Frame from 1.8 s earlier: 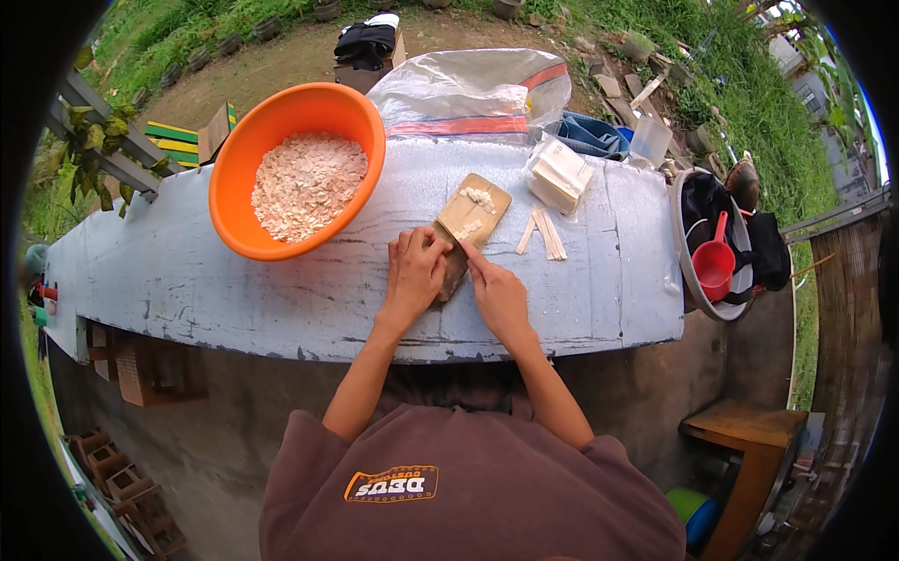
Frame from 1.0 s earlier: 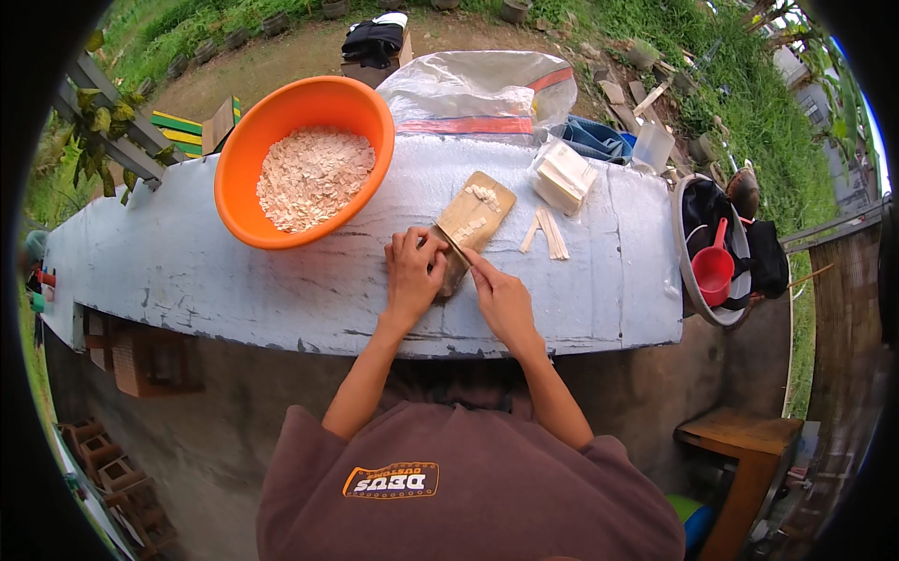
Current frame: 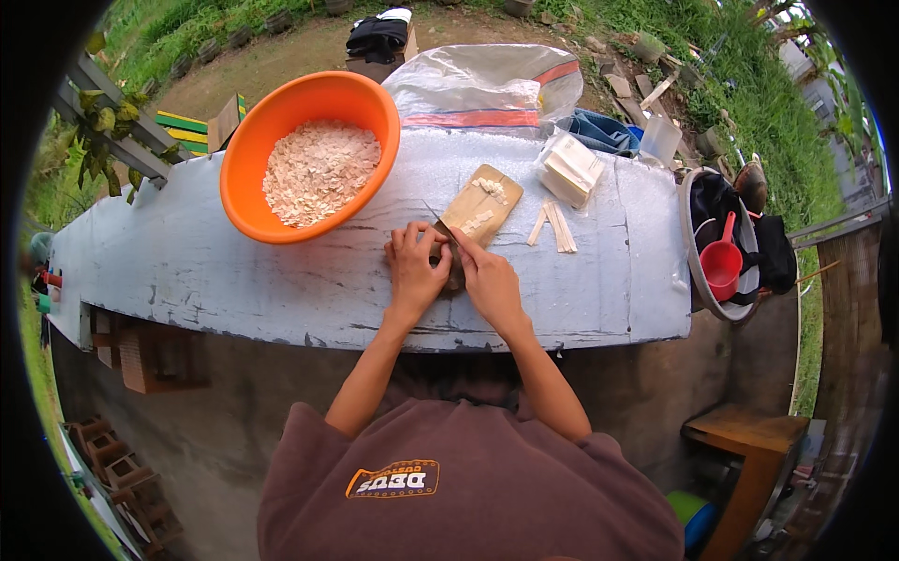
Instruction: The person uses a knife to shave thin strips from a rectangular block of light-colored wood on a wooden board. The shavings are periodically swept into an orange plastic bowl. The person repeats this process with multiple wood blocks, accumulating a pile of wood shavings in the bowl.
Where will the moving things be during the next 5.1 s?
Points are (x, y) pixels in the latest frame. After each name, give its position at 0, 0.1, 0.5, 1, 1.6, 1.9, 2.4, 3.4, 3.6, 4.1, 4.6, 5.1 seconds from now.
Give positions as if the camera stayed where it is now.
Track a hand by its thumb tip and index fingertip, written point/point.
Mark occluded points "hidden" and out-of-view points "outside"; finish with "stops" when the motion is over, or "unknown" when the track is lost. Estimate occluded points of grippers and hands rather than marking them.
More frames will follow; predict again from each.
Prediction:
small kitchen knife: (445, 227) (447, 234) (445, 238) (456, 271) (497, 209) (544, 216) (564, 254) (532, 236) (512, 243) (490, 232) (483, 228) (479, 225)
thin pale strip: (537, 229) (537, 229) (537, 229) (537, 229) (537, 229) (537, 229) (532, 224) (482, 234) (464, 229) (475, 219) (471, 218) (468, 218)
left hand: (446, 250)/(440, 243) (444, 249)/(438, 243) (445, 249)/(438, 245) (417, 249)/(418, 242) (444, 239)/(446, 233) (493, 239)/(494, 226) (527, 242)/(530, 229) (475, 240)/(471, 234) (448, 242)/(444, 235) (455, 240)/(467, 225) stops
right hand: (461, 252)/(455, 231) (463, 257)/(456, 236) (458, 258)/(451, 239) (483, 293)/(479, 277) (516, 229)/(511, 223) (552, 236)/(548, 230) (566, 263)/(563, 254) (539, 256)/(537, 246) (516, 254)/(513, 247) (508, 257)/(504, 248) (503, 251)/(498, 241) (498, 253)/(493, 241)

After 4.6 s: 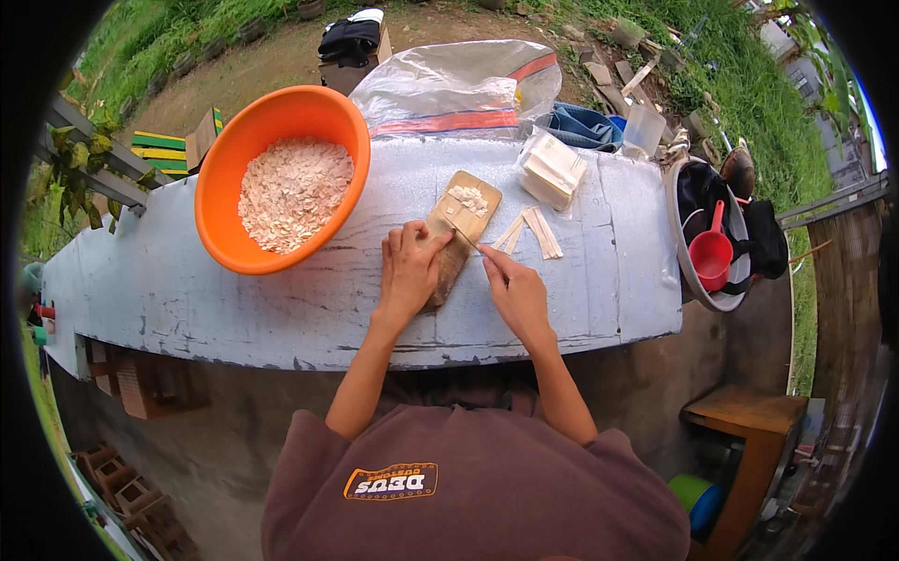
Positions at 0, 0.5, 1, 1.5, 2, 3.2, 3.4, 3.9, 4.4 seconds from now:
small kitchen knife: (465, 237) (461, 235) (452, 231) (446, 236) (441, 240) (426, 242) (432, 257) (430, 260) (424, 257)
thin pale strip: (452, 227) (449, 228) (447, 231) (442, 239) (436, 244) (428, 252) (423, 256) hidden hidden
left hand: (433, 255)/(448, 235) (436, 255)/(445, 239) (432, 257)/(442, 242) (430, 261)/(437, 248) (424, 265)/(431, 253) (421, 263)/(421, 255) (418, 262)/(414, 255) stops
right hand: (486, 261)/(481, 249) (482, 262)/(477, 249) (470, 254)/(466, 241) (461, 252)/(457, 240) (458, 259)/(455, 245) (444, 260)/(441, 247) (450, 273)/(446, 262) stops

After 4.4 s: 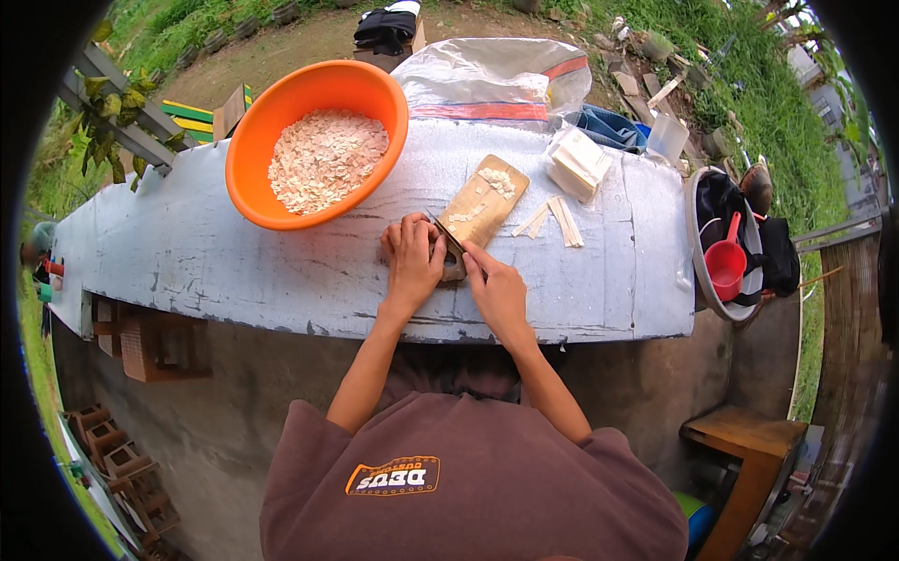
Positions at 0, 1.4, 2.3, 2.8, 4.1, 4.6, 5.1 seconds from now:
small kitchen knife: (448, 234) (494, 207) (543, 218) (511, 211) (476, 215) (471, 212) (464, 210)
thin pale strip: (537, 224) (537, 224) (522, 228) (474, 227) (474, 219) (472, 221) (467, 225)
left hand: (444, 241)/(433, 236) (448, 236)/(451, 225) (509, 243)/(516, 228) (451, 241)/(455, 228) (456, 237)/(468, 227) (453, 240)/(465, 231) (451, 240)/(460, 233)
right hand: (468, 257)/(465, 246) (510, 228)/(506, 217) (555, 244)/(545, 238) (528, 239)/(520, 233) (492, 246)/(488, 230) (486, 243)/(483, 227) (481, 242)/(477, 224)

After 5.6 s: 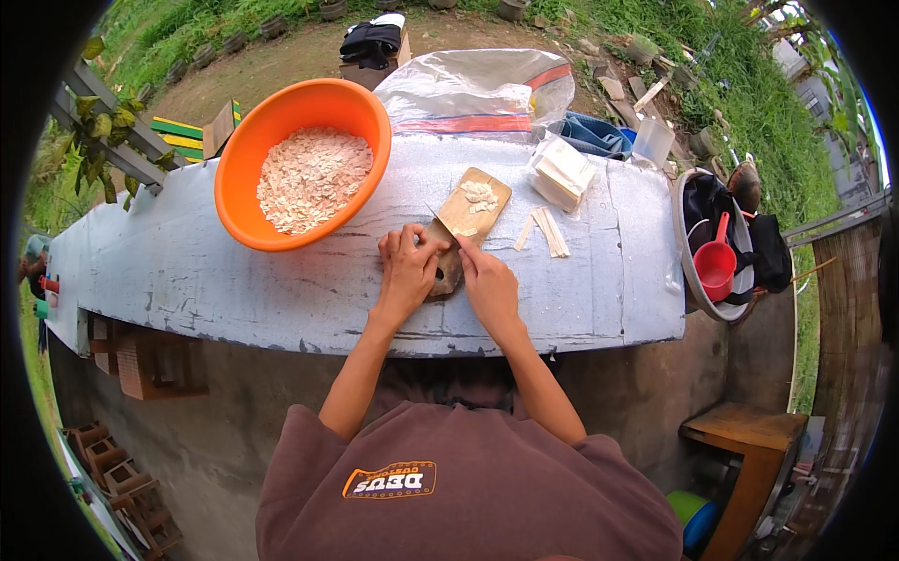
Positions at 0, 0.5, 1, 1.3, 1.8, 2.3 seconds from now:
small kitchen knife: (448, 229) (446, 233) (443, 237) (444, 246) (441, 251) (434, 254)
thin pale strip: (449, 241) (446, 245) (441, 247) (439, 249) (433, 253) hidden
left hand: (434, 256)/(442, 248) (432, 257)/(439, 250) (428, 258)/(433, 253) (427, 259)/(431, 253) (424, 259)/(426, 253) (423, 257)/(418, 251)
right hand: (464, 255)/(460, 239) (463, 263)/(460, 246) (458, 263)/(455, 248) (463, 273)/(458, 258) (457, 274)/(454, 260) (452, 274)/(449, 260)

